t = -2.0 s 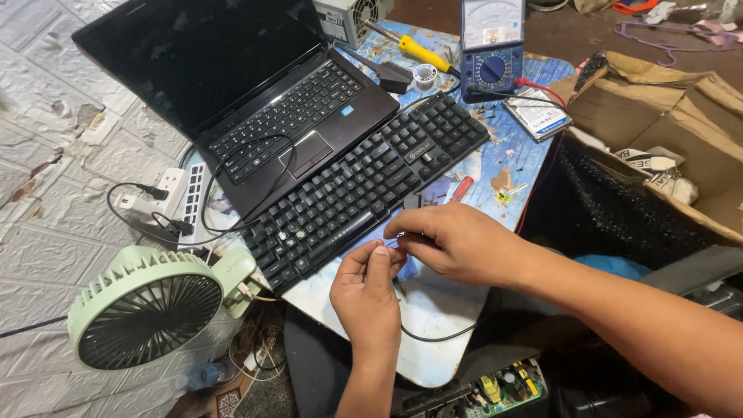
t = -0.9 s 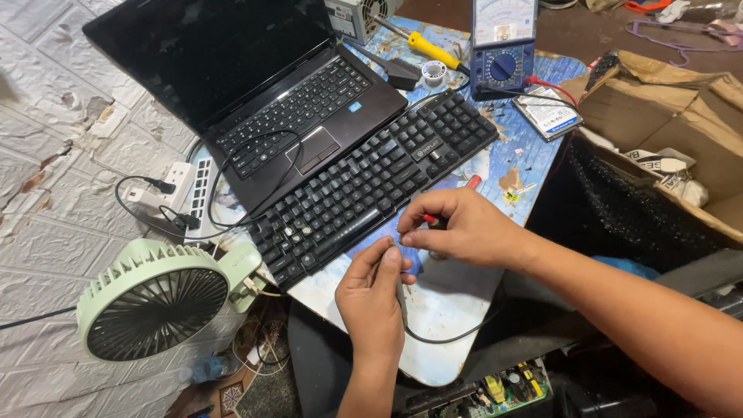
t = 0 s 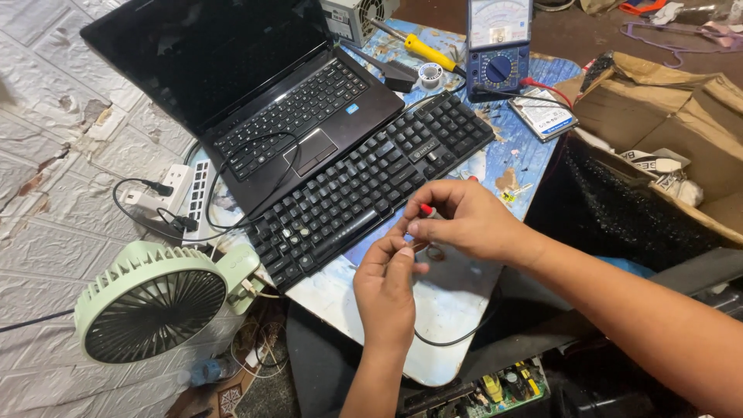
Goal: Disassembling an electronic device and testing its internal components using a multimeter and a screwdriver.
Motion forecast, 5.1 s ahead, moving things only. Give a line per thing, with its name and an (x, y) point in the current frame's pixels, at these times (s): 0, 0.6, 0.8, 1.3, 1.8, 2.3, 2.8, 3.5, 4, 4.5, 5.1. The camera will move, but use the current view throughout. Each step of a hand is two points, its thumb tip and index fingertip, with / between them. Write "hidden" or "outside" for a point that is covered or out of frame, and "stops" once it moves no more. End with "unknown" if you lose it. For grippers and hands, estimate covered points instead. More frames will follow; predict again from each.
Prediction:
red-tipped multimeter probe: (427, 210) (433, 237) (432, 245) (431, 238) (438, 216) (518, 136) (582, 73) hidden hidden hidden hidden
right hand: (410, 228)/(407, 219) (434, 239)/(406, 224) (428, 245)/(410, 232) (427, 238)/(411, 227) (436, 215)/(424, 213) (494, 66)/(512, 70) (496, 65)/(508, 70) (428, 244)/(413, 245) (425, 239)/(419, 246) (426, 238)/(419, 245) (432, 238)/(421, 241)

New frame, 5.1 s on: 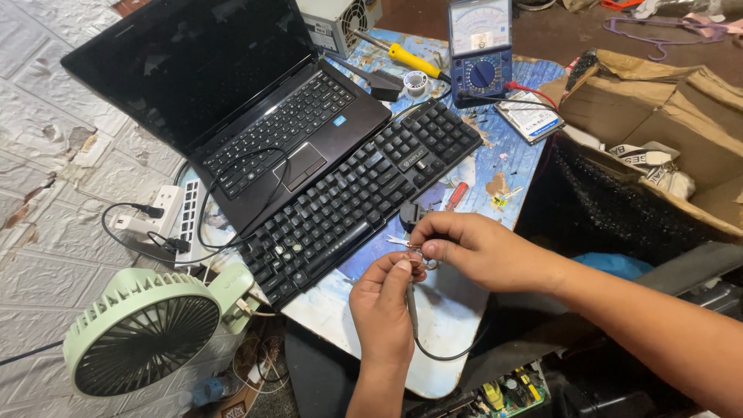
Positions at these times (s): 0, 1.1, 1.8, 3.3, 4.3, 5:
red-tipped multimeter probe: hidden hidden hidden (453, 231) (497, 142) (513, 146)
grey multimeter probe with black lead: (412, 309) (413, 309) (417, 310) (433, 299) (485, 140) (495, 146)
left hand: (406, 262)/(416, 261) (406, 264)/(413, 264) (408, 263)/(415, 265) (384, 276)/(361, 250) (400, 292)/(409, 279) (393, 307)/(402, 290)
right hand: (425, 247)/(415, 250) (420, 257)/(412, 259) (421, 256)/(412, 260) (445, 266)/(427, 235) (492, 160)/(488, 120) (481, 80)/(489, 70)

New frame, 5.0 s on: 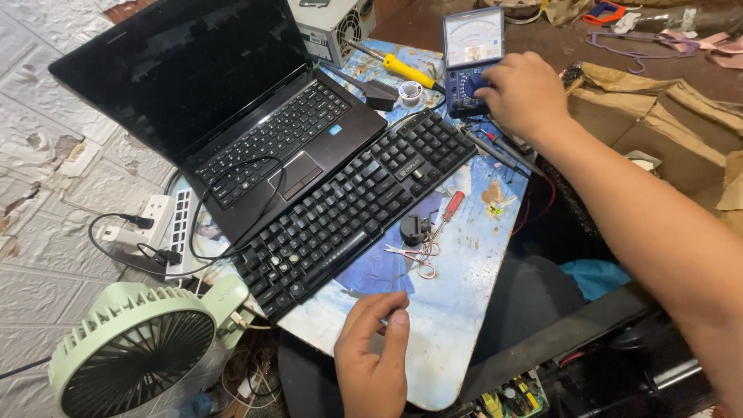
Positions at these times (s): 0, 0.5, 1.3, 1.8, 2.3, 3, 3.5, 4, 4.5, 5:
long black soundbar casing with circuit board: (509, 391) (509, 391) (495, 417) outside outside outside outside outside outside outside
blue multimeter selector dial: (477, 86) (472, 88) (474, 111) hidden hidden hidden hidden hidden hidden hidden
left hand: (399, 314)/(406, 297) (366, 343)/(380, 333) outside outside outside outside outside outside outside/(424, 410) outside/(412, 404)
right hand: (478, 88)/(486, 78) (476, 90)/(489, 86) outside/(544, 413) outside/(523, 413) outside/(545, 414) outside/(548, 409) (564, 411)/(576, 382) outside/(552, 407) (551, 401)/(550, 390) outside

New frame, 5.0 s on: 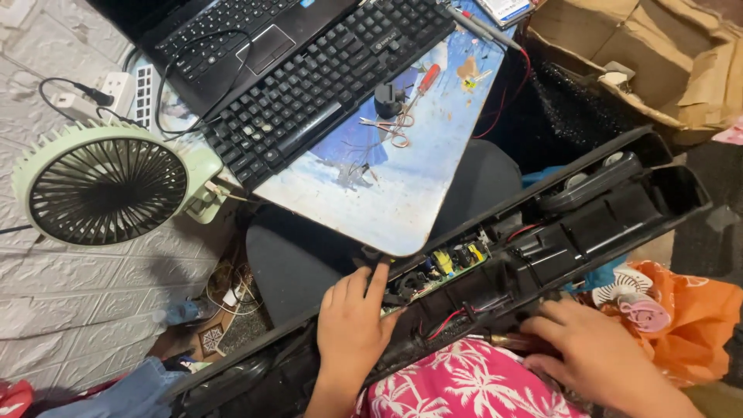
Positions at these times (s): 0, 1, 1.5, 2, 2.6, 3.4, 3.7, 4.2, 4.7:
long black soundbar casing with circuit board: (447, 293) (447, 301) (439, 302) (445, 307) (448, 295) (437, 301) (446, 287) (452, 274) (470, 275)
screwdriver with translucent brown handle: (522, 343) (525, 354) (505, 349) (526, 332) (522, 322) (535, 333) (548, 312) (565, 292) (580, 274)
left hand: (396, 312)/(385, 267) (423, 370)/(408, 361) (421, 392)/(407, 382) (334, 387)/(329, 353) (210, 398)/(199, 369) (197, 364)/(158, 332) (180, 345)/(169, 336) (172, 355)/(156, 339) (206, 360)/(174, 328)
right hand: (521, 359)/(523, 331) (515, 349)/(505, 320) (499, 349)/(490, 319) (518, 337)/(509, 318) (507, 322)/(505, 310) (509, 335)/(508, 323) (520, 317)/(519, 297) (544, 309)/(531, 278) (554, 277)/(555, 265)

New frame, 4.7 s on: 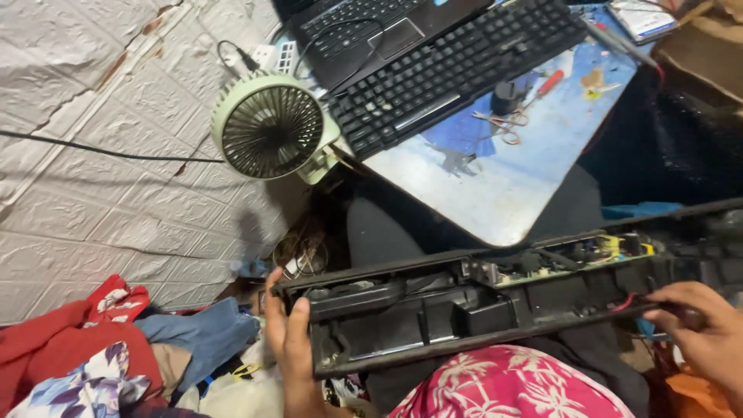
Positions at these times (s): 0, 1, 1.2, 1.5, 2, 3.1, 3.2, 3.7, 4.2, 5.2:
long black soundbar casing with circuit board: (563, 284) (552, 295) (555, 296) (556, 291) (554, 289) (524, 306) (527, 303) (528, 288) (537, 293) (575, 294)
screwdriver with translucent brown handle: (683, 315) (670, 300) (670, 298) (673, 292) (673, 297) (488, 205) (498, 207) (522, 300) (519, 320) (476, 344)
left hand: (303, 302)/(277, 269) (420, 322)/(375, 289) (433, 301)/(385, 275) (444, 309)/(384, 254) (406, 311)/(364, 254) (471, 373)/(408, 317) (475, 369)/(409, 319) (475, 377)/(419, 331) (461, 389)/(424, 348) (430, 319)/(399, 285)
right hand: (648, 312)/(651, 300) (640, 302)/(638, 288) (646, 301)/(643, 284) (651, 295)/(646, 276) (651, 298)/(655, 273) (488, 210)/(468, 142) (498, 213)/(478, 149) (520, 324)/(494, 285) (508, 349)/(491, 303) (464, 361)/(454, 327)

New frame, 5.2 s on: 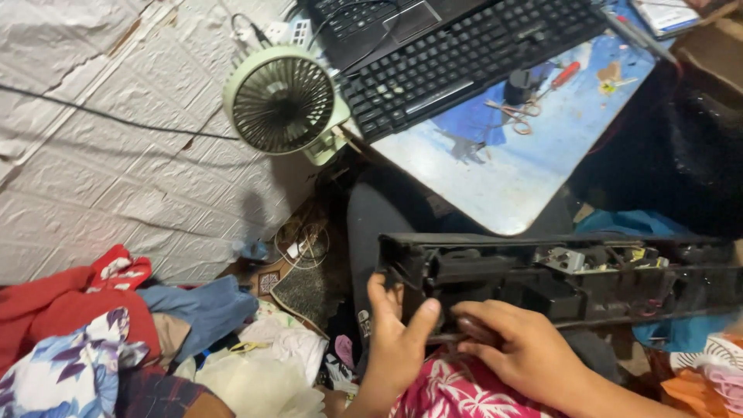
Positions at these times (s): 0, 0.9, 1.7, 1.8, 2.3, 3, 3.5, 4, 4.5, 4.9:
long black soundbar casing with circuit board: (580, 284) (596, 283) (534, 295) (531, 293) (518, 298) (510, 297) (510, 302) (498, 300) stops
screwdriver with translucent brown handle: (476, 330) (466, 264) (415, 255) (412, 255) (437, 225) (413, 228) (419, 228) stops
left hand: (432, 302)/(402, 268) (375, 290)/(373, 248) (338, 313)/(341, 258) (338, 313)/(343, 259) (338, 322)/(345, 268) (377, 323)/(336, 273) (385, 334)/(368, 314) (392, 334)/(370, 303) (392, 332)/(378, 301) (419, 330)/(375, 302)
right hand: (463, 347)/(455, 312) (463, 272)/(468, 238) (402, 281)/(412, 246) (401, 280)/(414, 253) (420, 216)/(406, 229) (399, 233)/(394, 231) (404, 238)/(399, 236) stops

